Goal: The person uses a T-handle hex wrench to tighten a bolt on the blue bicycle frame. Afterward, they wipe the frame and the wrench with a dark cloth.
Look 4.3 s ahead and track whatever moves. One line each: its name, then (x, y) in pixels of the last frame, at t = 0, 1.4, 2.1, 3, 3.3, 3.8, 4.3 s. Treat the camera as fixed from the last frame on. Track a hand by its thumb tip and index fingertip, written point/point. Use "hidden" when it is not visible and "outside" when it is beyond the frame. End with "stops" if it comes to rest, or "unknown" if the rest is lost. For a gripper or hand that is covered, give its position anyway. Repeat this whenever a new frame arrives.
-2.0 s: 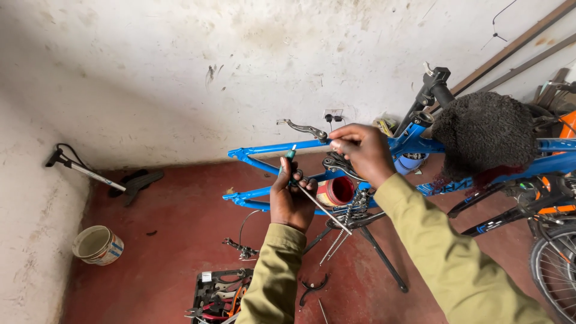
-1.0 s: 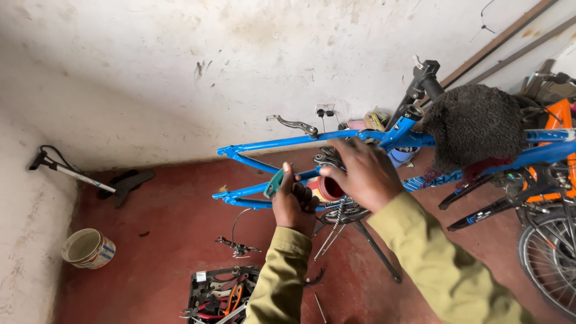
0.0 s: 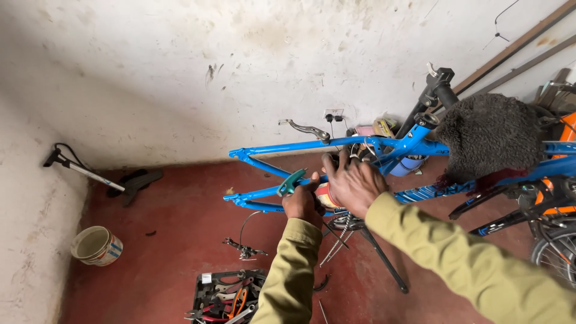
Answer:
teal T-handle hex wrench: (294, 184) (290, 183) (291, 185) (352, 219) (345, 239) (362, 251) (327, 190)
left hand: (319, 172)/(309, 190) (310, 176)/(309, 186) (306, 180)/(305, 184) (331, 207)/(337, 240) (307, 159)/(300, 181) (331, 156)/(317, 177) (327, 159)/(327, 163)
right hand: (342, 176)/(330, 164) (323, 171)/(342, 170) (328, 182)/(330, 161) (365, 257)/(351, 260) (356, 269)/(356, 264) (343, 271)/(352, 268) (322, 219)/(319, 231)

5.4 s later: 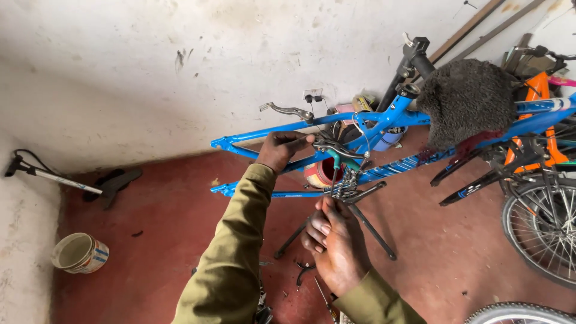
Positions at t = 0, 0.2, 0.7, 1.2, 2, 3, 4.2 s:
teal T-handle hex wrench: (336, 170) (340, 189) (336, 174) (344, 201) (351, 206) (363, 166) (343, 143)
black V-brake arm: (336, 148) (335, 148) (335, 148) (338, 145) (339, 141) (316, 153) (309, 152)
left hand: (313, 139)/(313, 142) (315, 140)/(314, 142) (314, 139)/(313, 146) (316, 141)/(315, 145) (323, 128)/(317, 152) (308, 154)/(335, 161) (299, 145)/(311, 148)
right hand: (326, 198)/(320, 210) (325, 210)/(322, 216) (331, 204)/(323, 215) (327, 213)/(325, 223) (348, 254)/(337, 234) (333, 193)/(344, 181) (332, 164)/(331, 165)

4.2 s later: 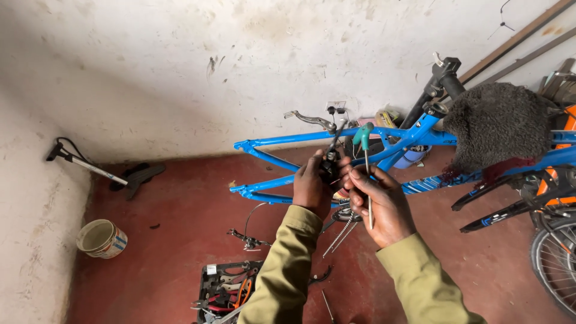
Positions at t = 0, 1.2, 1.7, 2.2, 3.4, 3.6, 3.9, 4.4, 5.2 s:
teal T-handle hex wrench: (365, 153) (422, 168) (400, 163) (395, 153) (393, 164) (392, 162) (382, 160) (377, 133) (342, 130)
black V-brake arm: (330, 159) (355, 153) (360, 156) (359, 155) (364, 160) (362, 159) (358, 157) hidden hidden
left hand: (321, 152)/(333, 156) (360, 165)/(358, 162) (371, 170)/(364, 166) (362, 163)/(364, 167) (364, 175)/(365, 168) (360, 176)/(363, 167) (352, 172)/(356, 164) (343, 171)/(351, 174) (339, 164)/(328, 187)
right hand: (353, 173)/(352, 174) (394, 188)/(392, 168) (380, 174)/(372, 160) (368, 167)/(373, 165) (369, 169)/(372, 166) (368, 169)/(372, 168) (362, 172)/(363, 169) (371, 142)/(363, 142) (332, 145)/(336, 143)

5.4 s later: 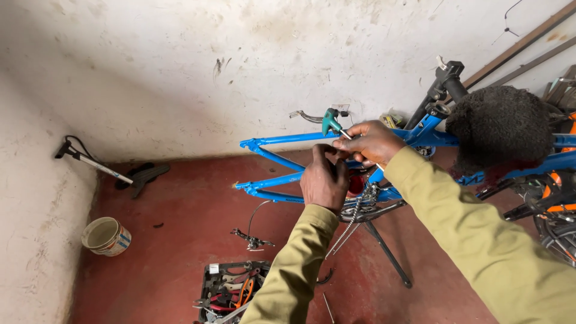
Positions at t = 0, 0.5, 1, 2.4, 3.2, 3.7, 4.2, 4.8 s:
teal T-handle hex wrench: (342, 131) (337, 134) (331, 138) (335, 144) (445, 92) (431, 86) (417, 87) (409, 112)
black V-brake arm: hidden hidden hidden hidden (359, 178) (358, 182) (363, 173) (369, 110)
left hand: (341, 163)/(331, 154) (339, 163)/(341, 154) (337, 163)/(341, 153) (344, 165)/(344, 156) (363, 181)/(366, 183) (376, 184)/(357, 183) (376, 174)/(367, 179) (382, 100)/(384, 111)
right hand: (336, 144)/(340, 144) (334, 146)/(336, 144) (336, 147)/(336, 143) (333, 154)/(350, 156) (437, 94)/(445, 89) (424, 89)/(428, 84) (403, 93)/(412, 86) (396, 133)/(400, 127)

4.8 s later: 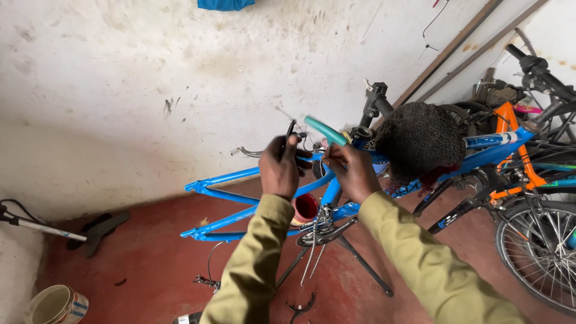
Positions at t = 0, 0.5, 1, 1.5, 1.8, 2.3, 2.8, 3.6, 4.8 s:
teal T-handle hex wrench: (328, 140) (317, 126) (314, 139) (321, 153) stops
black V-brake arm: (288, 144) (286, 172) (289, 217) (302, 219) (314, 215) (307, 204) (297, 213) (293, 202) (311, 213)
dark fluffy cloth: (421, 141) (421, 141) (421, 141) (421, 141) (421, 134) (325, 262) (318, 260) (321, 232) (334, 251)
left hand: (296, 134)/(303, 143) (284, 153)/(291, 149) (279, 203)/(290, 193) (287, 204)/(299, 196) (296, 199)/(314, 186) (298, 189)/(326, 190) (294, 197)/(309, 197) (300, 196)/(307, 194) (299, 194)/(311, 215)
right hand: (322, 159)/(325, 153) (319, 157)/(324, 154) (319, 163)/(331, 153) (419, 151)/(420, 148) (407, 163)/(402, 151) (324, 239)/(325, 229) (316, 250)/(314, 230) (312, 232)/(315, 200) (343, 227)/(341, 231)

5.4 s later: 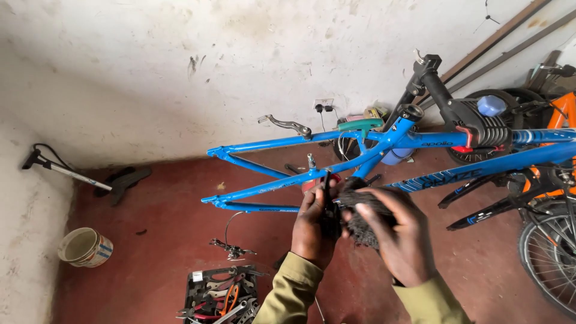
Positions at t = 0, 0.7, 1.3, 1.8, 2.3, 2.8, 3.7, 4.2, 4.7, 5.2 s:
black V-brake arm: (329, 202) (325, 179) (330, 178) (333, 190) (330, 192) (334, 188) (349, 199) (344, 210) (352, 204) (348, 206)
dark fluffy cloth: (364, 218) (339, 225) (344, 207) (339, 249) (348, 276) (349, 238) (376, 252) (348, 240) (366, 230) (350, 279)
left hand: (320, 189)/(336, 182) (315, 168)/(341, 178) (306, 161)/(350, 161) (302, 174)/(349, 185) (298, 177)/(340, 188) (306, 169)/(344, 185) (355, 212)/(354, 183) (333, 182)/(365, 186) (344, 186)/(358, 205) (330, 190)/(352, 191)
right hand: (361, 207)/(360, 194) (327, 184)/(331, 183) (342, 173)/(353, 169) (335, 209)/(333, 195) (343, 233)/(349, 242) (339, 217)/(345, 203) (398, 210)/(401, 209) (353, 226)/(352, 206) (380, 205)/(364, 188) (375, 246)/(356, 243)

